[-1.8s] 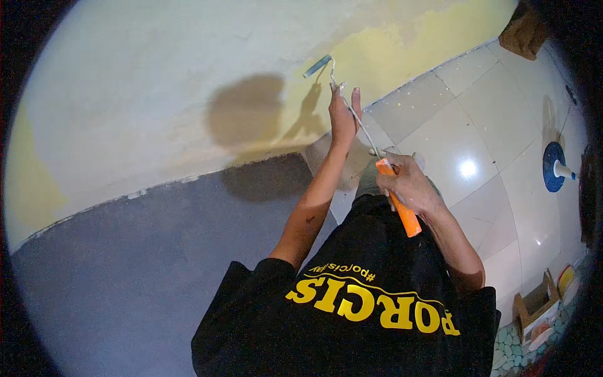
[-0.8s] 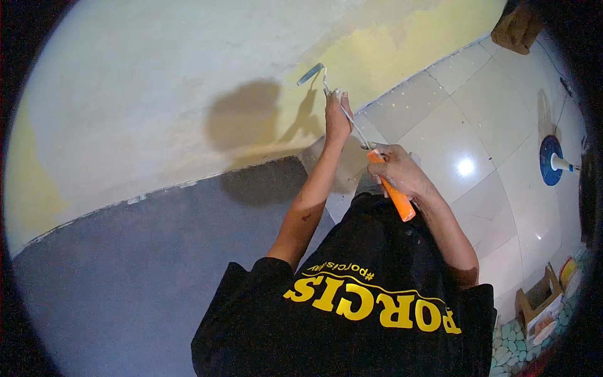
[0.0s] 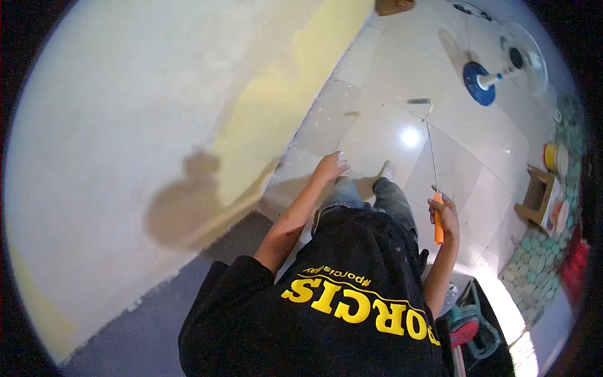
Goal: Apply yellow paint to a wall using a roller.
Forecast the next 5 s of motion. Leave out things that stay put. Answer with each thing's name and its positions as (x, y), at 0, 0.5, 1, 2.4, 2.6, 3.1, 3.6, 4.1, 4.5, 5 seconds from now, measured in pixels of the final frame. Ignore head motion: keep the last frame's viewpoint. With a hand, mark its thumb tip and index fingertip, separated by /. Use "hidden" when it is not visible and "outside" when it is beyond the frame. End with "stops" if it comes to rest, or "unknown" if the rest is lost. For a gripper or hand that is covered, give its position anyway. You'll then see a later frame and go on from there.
small paint roller with orange handle: (434, 170) (440, 263) (449, 252) (562, 222) (563, 221) (566, 217) (572, 221) stops
left hand: (348, 168)/(342, 155) (368, 157)/(356, 159) (454, 129)/(448, 125) (544, 142)/(541, 141) (549, 142)/(545, 139) (564, 156)/(561, 153) (560, 160)/(558, 157) stops
right hand: (428, 203)/(430, 190) (428, 269)/(423, 268) (438, 259)/(435, 260) (561, 222)/(560, 221) (562, 219)/(561, 219) (567, 217)/(564, 214) (574, 219)/(570, 220) stops

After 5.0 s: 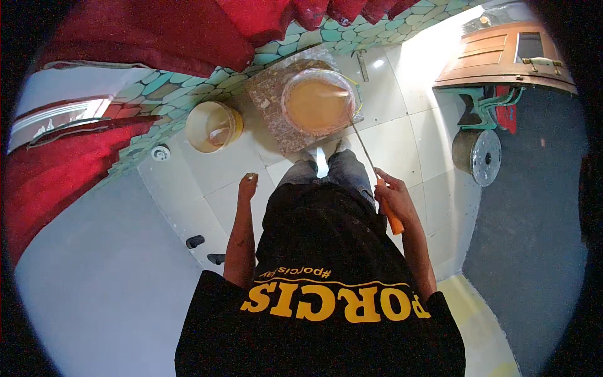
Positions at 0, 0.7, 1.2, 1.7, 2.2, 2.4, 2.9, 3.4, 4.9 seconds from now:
small paint roller with orange handle: (367, 156) (367, 155) (361, 155) (355, 152) (356, 149) (354, 147) (355, 153) (354, 154) (471, 307)
left hand: (255, 173)/(254, 175) (256, 177)/(253, 179) (254, 173)/(254, 175) (255, 171)/(254, 173) (255, 171)/(255, 174) (256, 173)/(255, 176) (258, 172)/(257, 173) (261, 171)/(260, 173) (511, 224)/(511, 231)
right hand: (377, 187)/(374, 171) (374, 181)/(372, 167) (367, 178)/(364, 167) (362, 171)/(358, 160) (360, 168)/(356, 156) (359, 167)/(356, 156) (357, 169)/(354, 162) (356, 169)/(353, 171) (447, 327)/(453, 320)

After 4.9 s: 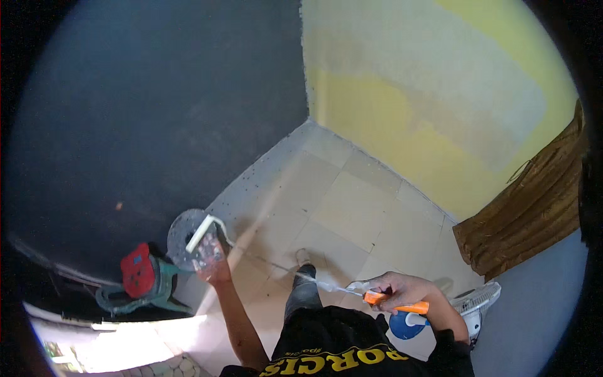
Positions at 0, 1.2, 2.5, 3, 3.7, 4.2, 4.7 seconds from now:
small paint roller with orange handle: (316, 281) (381, 122) (382, 127) (383, 114) (385, 104) stops
left hand: (191, 261)/(197, 242) (279, 145)/(284, 154) (277, 149)/(274, 156) stops
right hand: (374, 314)/(356, 304) (376, 131)/(376, 133) (373, 131)/(374, 134) (375, 116)/(376, 119) (375, 108)/(378, 110) stops

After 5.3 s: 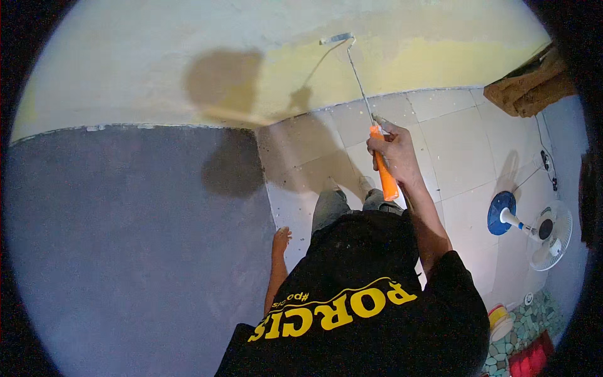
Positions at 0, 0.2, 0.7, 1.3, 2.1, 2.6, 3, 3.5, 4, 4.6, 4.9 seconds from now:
small paint roller with orange handle: (366, 100) (365, 102) (356, 100) (352, 104) (346, 104) (339, 110) (336, 111) (345, 119) (347, 105) (339, 101) (339, 100)
left hand: (284, 227)/(287, 228) (286, 229)/(289, 229) (288, 232)/(290, 233) (284, 231)/(286, 233) (287, 232)/(287, 232) (287, 215)/(281, 213) (327, 140)/(315, 118) (361, 129)/(354, 117) (353, 104)/(347, 92) (345, 95)/(341, 89) (343, 100)/(339, 92)
right hand: (369, 144)/(367, 133) (362, 132)/(361, 123) (356, 130)/(360, 112) (355, 147)/(354, 130) (351, 140)/(353, 116) (340, 157)/(342, 137) (330, 144)/(337, 141) (341, 148)/(345, 142) (341, 133)/(351, 121) (332, 133)/(338, 118) (329, 130)/(333, 118)

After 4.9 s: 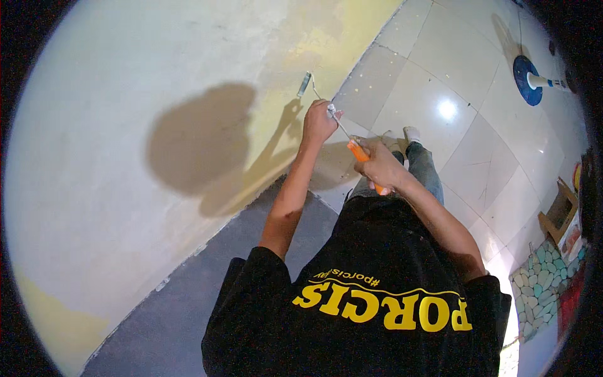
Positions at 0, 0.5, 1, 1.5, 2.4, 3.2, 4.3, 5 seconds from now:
small paint roller with orange handle: (340, 125) (344, 131) (364, 138) (357, 107) (349, 141) (348, 121) (356, 131) (361, 144)
left hand: (341, 117)/(332, 111) (345, 125)/(337, 113) (358, 130)/(350, 116) (336, 163)/(325, 146) (348, 129)/(321, 117) (356, 113)/(340, 111) (359, 119)/(335, 109) (360, 124)/(332, 112)
right hand: (357, 171)/(350, 151) (360, 174)/(357, 162) (381, 183)/(379, 163) (373, 144)/(370, 128) (377, 200)/(370, 175) (364, 166)/(359, 150) (380, 187)/(375, 166) (394, 208)/(381, 174)

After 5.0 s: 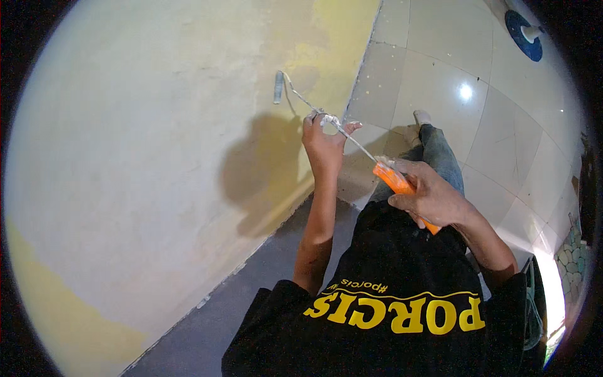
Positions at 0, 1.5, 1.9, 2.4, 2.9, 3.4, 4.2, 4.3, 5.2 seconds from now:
small paint roller with orange handle: (356, 143) (365, 104) (359, 99) (355, 98) (355, 91) (363, 87) (372, 88) (369, 84) (378, 77)
left hand: (356, 124)/(328, 119) (358, 102)/(335, 102) (358, 100)/(338, 97) (357, 101)/(339, 98) (358, 91)/(341, 90) (365, 88)/(343, 82) (363, 85)/(343, 84) (367, 83)/(348, 81) (371, 78)/(351, 76)
right hand: (394, 200)/(377, 168) (419, 156)/(406, 143) (396, 141)/(386, 130) (389, 141)/(375, 124) (391, 129)/(376, 120) (400, 136)/(384, 116) (425, 133)/(405, 116) (407, 125)/(392, 112) (424, 120)/(420, 113)

